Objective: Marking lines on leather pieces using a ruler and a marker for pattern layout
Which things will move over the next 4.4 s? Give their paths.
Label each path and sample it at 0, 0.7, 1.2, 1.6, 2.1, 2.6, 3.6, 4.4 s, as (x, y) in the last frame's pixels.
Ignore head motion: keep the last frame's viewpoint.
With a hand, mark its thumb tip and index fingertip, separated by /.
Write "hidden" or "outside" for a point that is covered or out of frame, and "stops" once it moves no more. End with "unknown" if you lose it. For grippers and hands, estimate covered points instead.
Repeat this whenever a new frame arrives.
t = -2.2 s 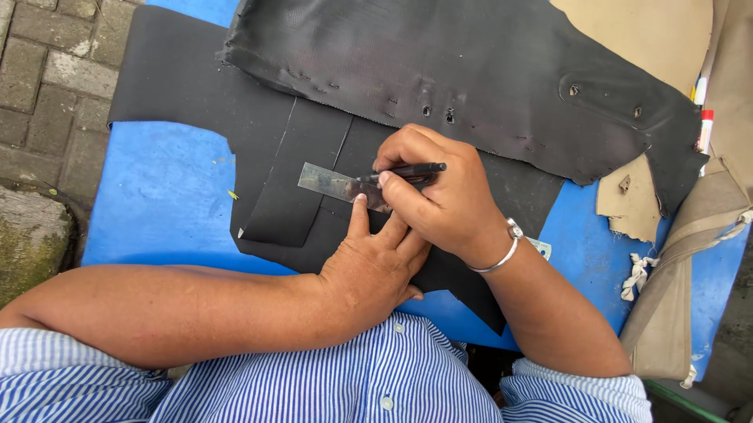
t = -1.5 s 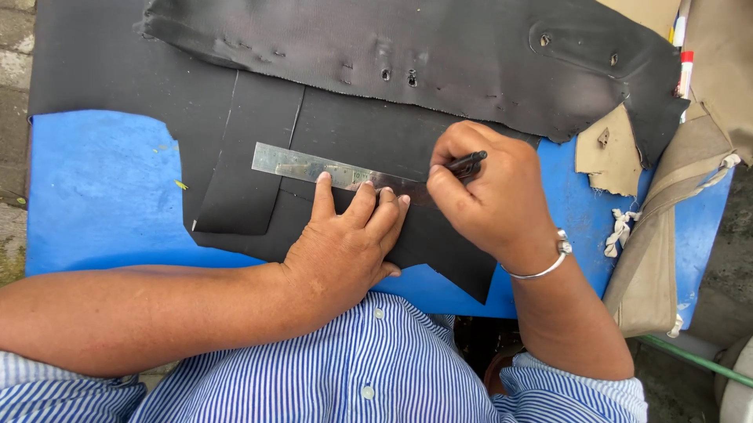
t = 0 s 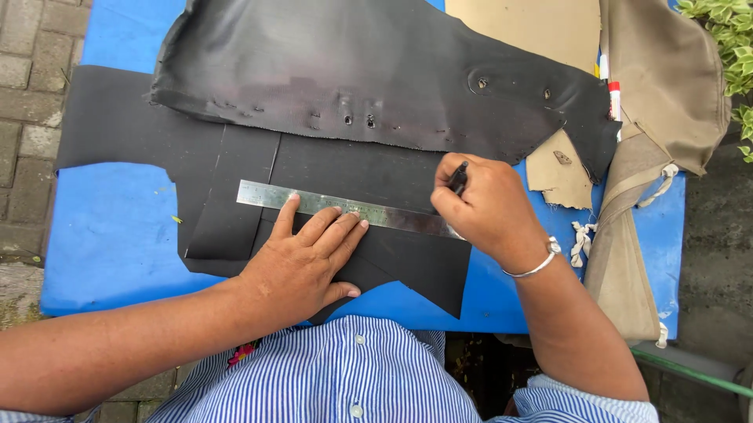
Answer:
black pen: (458, 177) (332, 122) (334, 138) (369, 144) (412, 150) (453, 174) (475, 171) (486, 166)
steel ruler: (372, 214) (361, 186) (367, 184) (365, 183) (364, 183) (368, 184) (380, 186) (379, 185)
left hand: (360, 292)/(366, 223) (377, 260)/(372, 196) (383, 256)/(370, 190) (380, 256)/(372, 192) (377, 257)/(373, 193) (374, 254)/(373, 193) (350, 245)/(384, 241) (359, 243)/(379, 201)
right hand: (450, 193)/(445, 197) (313, 121)/(309, 122) (318, 141)/(318, 140) (357, 143)/(358, 147) (397, 150)/(399, 158) (424, 170)/(431, 171) (449, 167)/(451, 175) (463, 167)/(468, 176)

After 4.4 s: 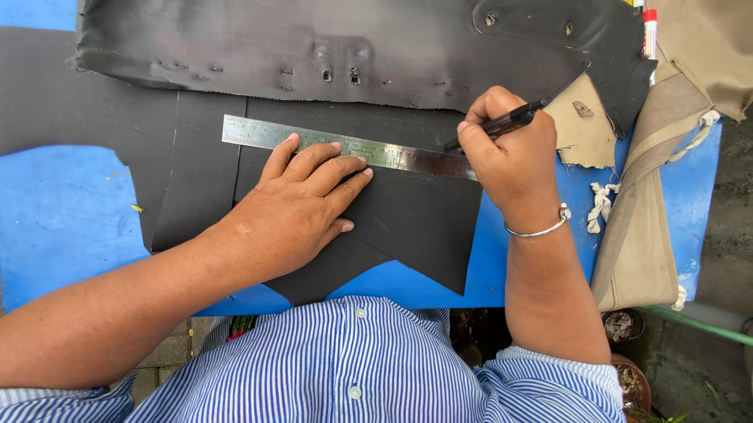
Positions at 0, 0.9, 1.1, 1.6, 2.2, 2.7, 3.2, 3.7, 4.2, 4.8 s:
black pen: (497, 125) (509, 127) (511, 123) (361, 105) (354, 101) (449, 125) (450, 130) (474, 113) (390, 138) (299, 113)
steel ruler: (369, 153) (373, 154) (372, 154) (354, 152) (357, 152) (363, 153) (369, 153) (370, 154) (364, 155) (362, 158)
left hand: (350, 221)/(370, 172) (363, 232)/(368, 165) (367, 234)/(369, 165) (366, 238)/(362, 169) (361, 239)/(362, 170) (368, 237)/(363, 161) (367, 233)/(363, 163) (366, 236)/(364, 163) stops
right hand: (468, 126)/(474, 138) (485, 136)/(487, 147) (492, 130)/(494, 143) (343, 117)/(354, 119) (320, 104)/(329, 109) (411, 123)/(418, 126) (415, 129)/(417, 127) (440, 113)/(442, 113) (352, 134)/(351, 128) (272, 117)/(270, 120)

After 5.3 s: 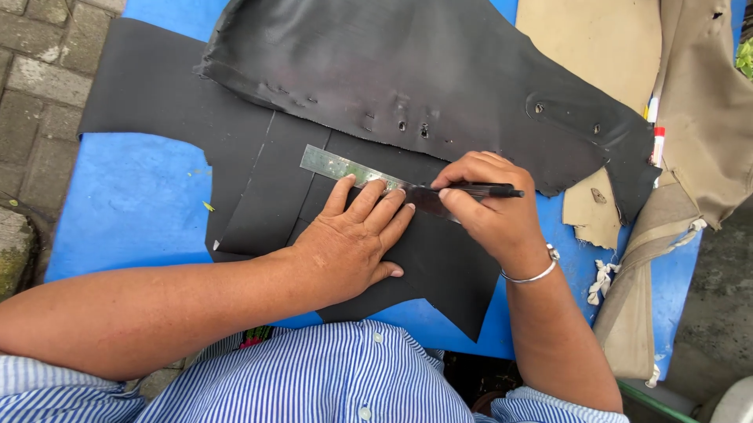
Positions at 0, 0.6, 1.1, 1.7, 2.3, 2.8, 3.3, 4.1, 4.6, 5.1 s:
black pen: (474, 190) (527, 192) (525, 189) (533, 185) (521, 195) (438, 184) (403, 160) (405, 159) (477, 181) (491, 186)
right hand: (441, 185)/(439, 187) (498, 193)/(500, 201) (499, 190)/(497, 204) (526, 197)/(520, 207) (488, 193)/(486, 195) (404, 181)/(407, 171) (376, 159)/(375, 151) (379, 159)/(377, 152) (448, 174)/(451, 185) (465, 175)/(469, 193)

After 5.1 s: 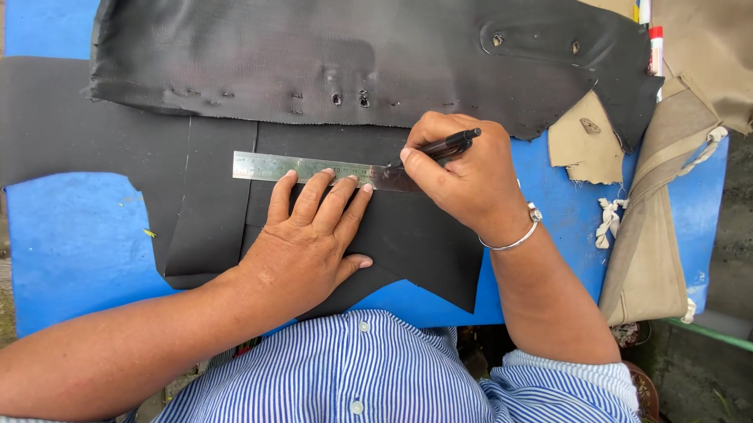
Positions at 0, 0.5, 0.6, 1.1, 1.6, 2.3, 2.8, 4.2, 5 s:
black pen: (437, 149) (465, 143) (469, 154) (529, 153) (532, 148) (543, 147) (540, 148) (509, 162) (433, 187)
right hand: (406, 143)/(414, 163) (444, 149)/(437, 160) (446, 158)/(440, 165) (508, 162)/(489, 165) (510, 154)/(494, 161) (528, 156)/(517, 168) (526, 158)/(514, 168) (479, 163)/(475, 171) (397, 178)/(392, 179)

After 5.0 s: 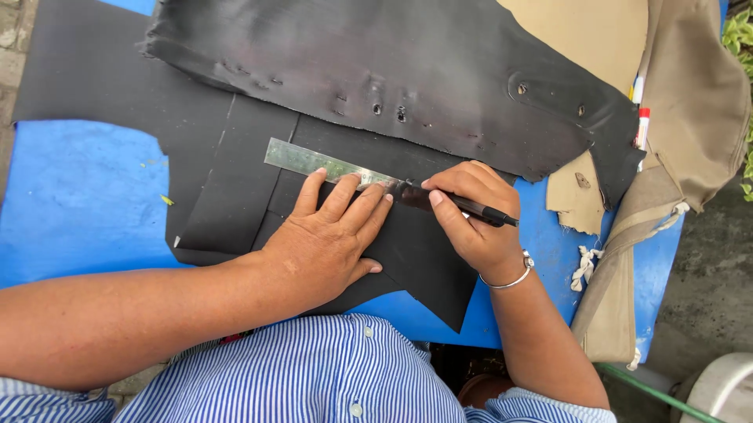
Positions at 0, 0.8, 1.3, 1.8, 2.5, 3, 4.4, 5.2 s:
black pen: (465, 203) (376, 156) (349, 163) (370, 156) (344, 166) (356, 160) (314, 123) (279, 131)
steel ruler: (393, 189) (388, 187) (391, 185) (391, 186) (389, 191) (388, 192) (368, 187) (368, 186)
left hand: (381, 267)/(388, 197) (377, 264)/(385, 201) (379, 263)/(387, 201) (377, 265)/(386, 202) (374, 271)/(384, 211) (374, 272)/(381, 209) (350, 266)/(348, 195) (347, 267)/(358, 200)
right hand: (433, 189)/(426, 189) (339, 146)/(333, 145) (314, 152)/(305, 145) (334, 148)/(327, 145) (308, 162)/(297, 151) (320, 153)/(310, 145) (282, 126)/(293, 135) (246, 132)/(250, 131)

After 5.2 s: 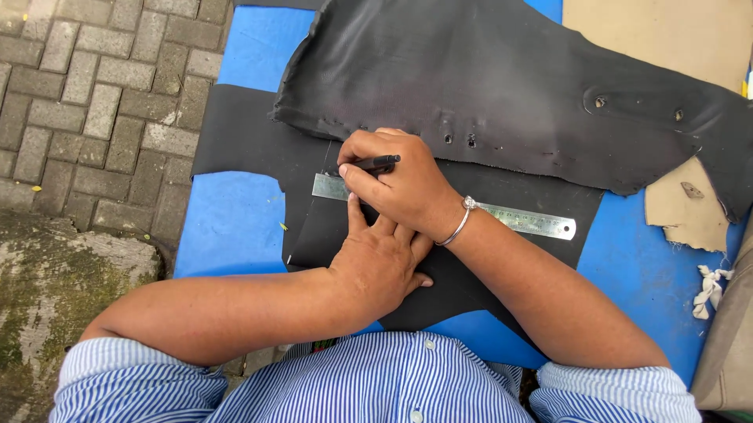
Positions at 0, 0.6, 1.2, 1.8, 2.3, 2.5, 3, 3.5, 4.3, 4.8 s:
black pen: (366, 165) (421, 176) (440, 182) (428, 187) (436, 182) (462, 187) (518, 194) (525, 202) (558, 193) (565, 191)
left hand: (427, 281)/(433, 220) (430, 281)/(431, 222) (426, 281)/(428, 220) (435, 282)/(430, 222) (439, 278)/(435, 216) (440, 279)/(442, 204) (445, 278)/(441, 211) (454, 276)/(446, 208) (458, 277)/(458, 211) (454, 279)/(459, 211)
right hand: (342, 168)/(344, 167) (396, 176)/(401, 178) (415, 181)/(414, 182) (403, 184)/(406, 180) (419, 184)/(417, 183) (442, 185)/(433, 187) (492, 188)/(482, 194) (487, 195)/(485, 202) (519, 193)/(518, 204) (525, 193)/(524, 204)

